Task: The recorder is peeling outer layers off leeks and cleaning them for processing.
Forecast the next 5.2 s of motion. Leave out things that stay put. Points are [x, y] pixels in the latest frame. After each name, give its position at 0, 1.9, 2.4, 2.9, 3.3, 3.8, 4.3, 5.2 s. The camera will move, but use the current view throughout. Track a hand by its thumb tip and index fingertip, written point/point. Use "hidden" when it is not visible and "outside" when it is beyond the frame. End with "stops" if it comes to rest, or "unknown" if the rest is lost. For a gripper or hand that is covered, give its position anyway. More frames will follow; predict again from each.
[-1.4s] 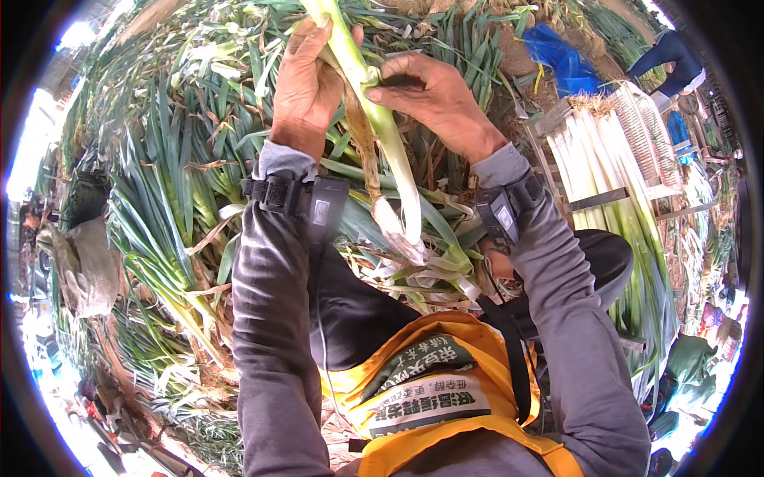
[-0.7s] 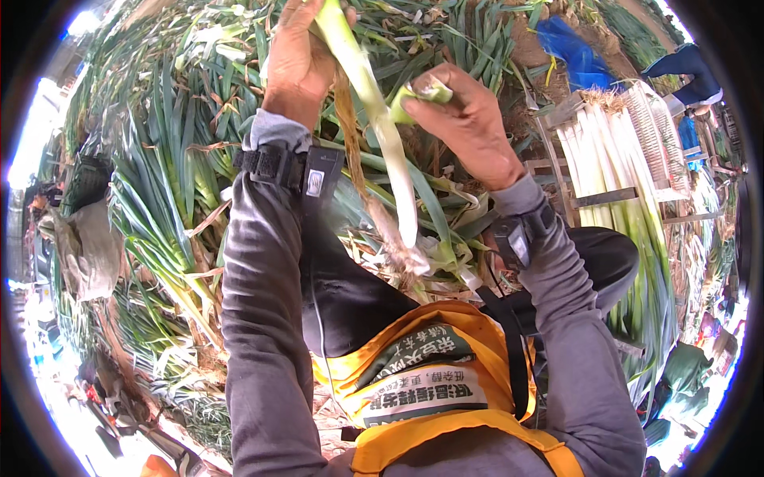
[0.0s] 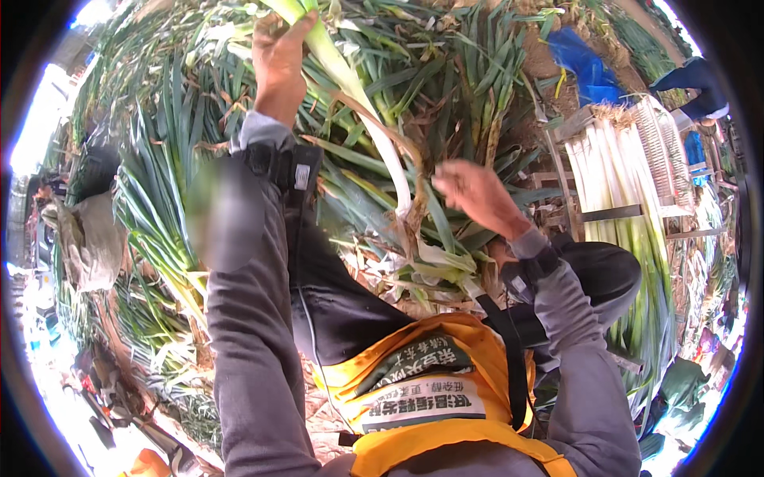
long leek with curved white stalk: [346, 81] [367, 76] [321, 94] [313, 85] [327, 97] [284, 121] [318, 96] [324, 72]
left hand: [313, 17]/[286, 14] [344, 42]/[332, 31] [266, 9]/[261, 9] [224, 24]/[232, 26] [222, 54]/[231, 50] [227, 82]/[232, 78] [253, 75]/[239, 75] [241, 66]/[227, 66]
right hand: [439, 185]/[440, 182] [366, 66]/[369, 52] [438, 245]/[433, 227] [410, 199]/[417, 167] [401, 221]/[394, 191] [435, 264]/[444, 256] [537, 197]/[533, 186] [397, 183]/[388, 198]

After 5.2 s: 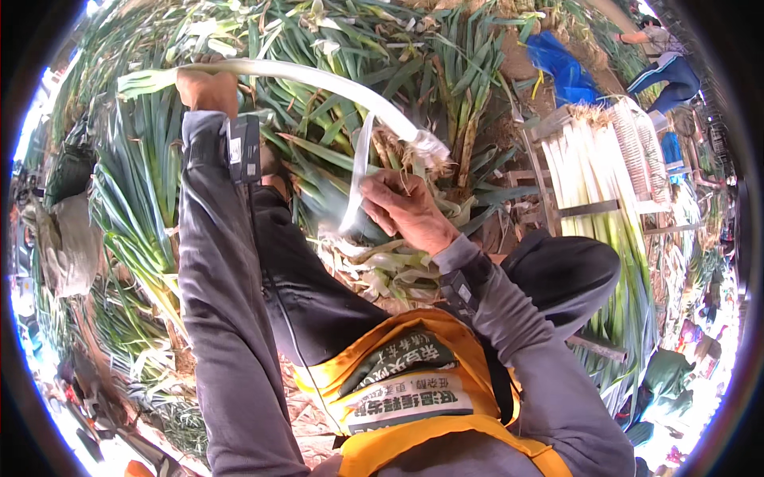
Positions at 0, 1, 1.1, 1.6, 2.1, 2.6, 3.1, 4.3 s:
long leek with curved white stalk: [298, 74] [295, 104] [264, 113] [295, 61] [364, 51] [548, 44] [700, 184] hidden
left hand: [217, 66]/[203, 67] [181, 66]/[188, 63] [173, 71]/[178, 70] [190, 67]/[208, 60] [317, 39]/[321, 37] [415, 72]/[422, 81] [421, 105]/[424, 109] [402, 75]/[411, 83]
right hand: [372, 182]/[364, 197] [397, 222]/[410, 220] [392, 231]/[404, 228] [421, 235]/[422, 230] [423, 53]/[402, 59] [536, 56]/[544, 42] [702, 212]/[710, 192] [556, 127]/[549, 117]

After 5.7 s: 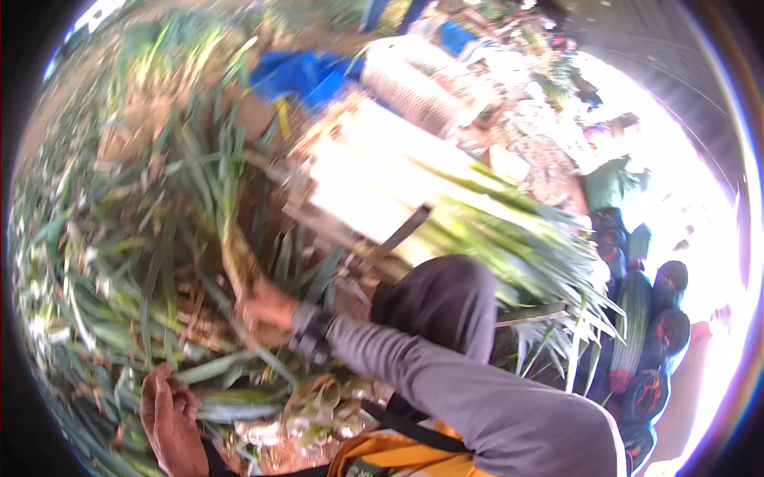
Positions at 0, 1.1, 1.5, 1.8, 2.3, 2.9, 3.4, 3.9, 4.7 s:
leek with straight stalk and green leaves: [232, 238] [133, 457] [134, 414] [143, 430] [122, 415] [129, 440] [163, 453] [123, 393] [126, 431]
left hand: [155, 384]/[164, 368] [79, 406]/[78, 372] [73, 391]/[65, 360] [65, 390]/[67, 369] unknown
right hand: [247, 303]/[251, 295] outside/[229, 474] [213, 442]/[195, 411] [118, 405]/[119, 382] [260, 409]/[261, 401] [213, 457]/[228, 451] outside/[292, 475] [358, 345]/[346, 334] [191, 381]/[191, 374]

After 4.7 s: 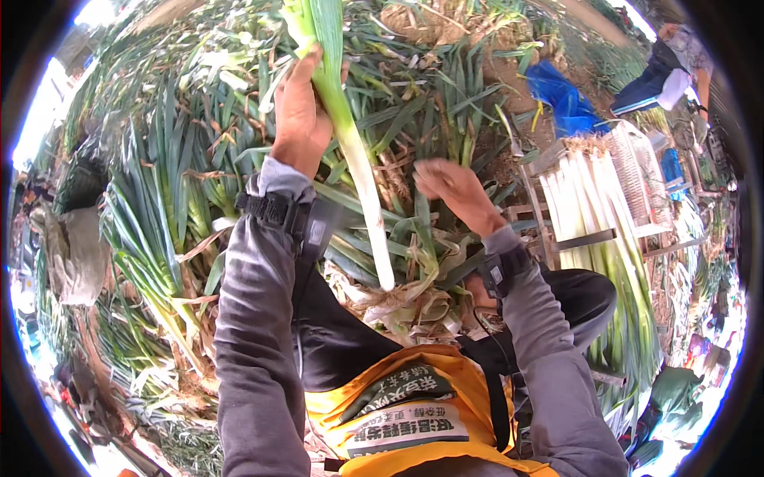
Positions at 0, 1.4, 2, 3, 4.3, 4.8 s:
leek with straight stalk and green leaves: [346, 134] [316, 127] [355, 123] [341, 115] [283, 181] [268, 143]
left hand: [318, 51]/[327, 50] [280, 59]/[259, 54] [320, 59]/[329, 56] [326, 66]/[300, 64] [195, 116]/[201, 114] [198, 109]/[204, 109]
right hand: [426, 178]/[419, 178] [436, 287]/[435, 273] [371, 165]/[381, 145] [369, 210]/[374, 199] [403, 265]/[400, 265] [513, 331]/[494, 327]

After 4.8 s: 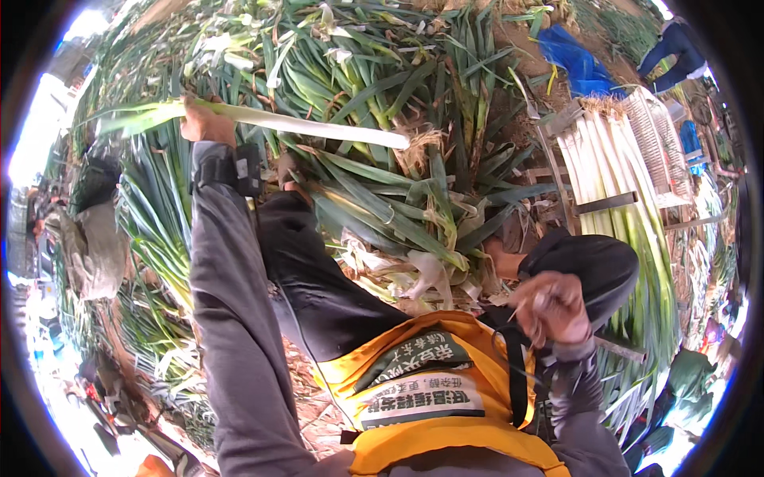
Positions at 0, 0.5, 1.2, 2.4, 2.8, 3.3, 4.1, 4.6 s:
leek with straight stalk and green leaves: [269, 120] [390, 71] [734, 191] hidden hidden hidden hidden hidden
left hand: [194, 96]/[201, 96] [266, 55]/[288, 54] [434, 100]/[438, 109] [605, 148]/[604, 141] [613, 161]/[611, 156] [603, 156]/[610, 148] [601, 158]/[603, 150] [603, 154]/[604, 151]
right hand: [527, 293]/[506, 290] [383, 144]/[385, 111] unknown

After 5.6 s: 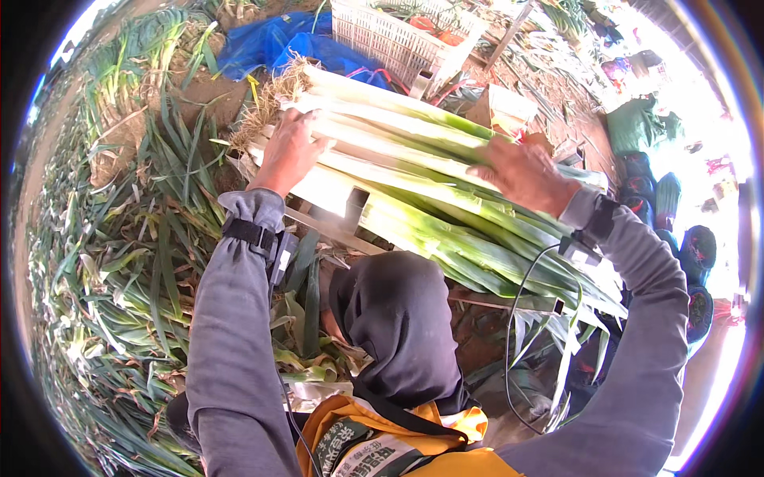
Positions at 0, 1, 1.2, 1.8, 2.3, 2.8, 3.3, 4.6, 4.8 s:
unpeeled leek with dry brown skin: hidden hidden hidden [229, 219] [229, 219] [229, 219] [238, 210] [180, 345] [185, 333]
left hand: [324, 141]/[321, 111] [337, 132]/[333, 111] [337, 134]/[335, 113] [291, 145]/[264, 123] [114, 326]/[122, 311] [111, 413]/[114, 392] [131, 410]/[138, 392] [110, 341]/[113, 328] [110, 348]/[110, 334]
right hand: [474, 184]/[484, 167] [471, 183]/[486, 175] [470, 204]/[485, 173] [489, 194]/[493, 169] [180, 350]/[210, 308] [248, 251]/[259, 253] [261, 266]/[273, 257] [255, 418]/[243, 402] [231, 403]/[219, 375]

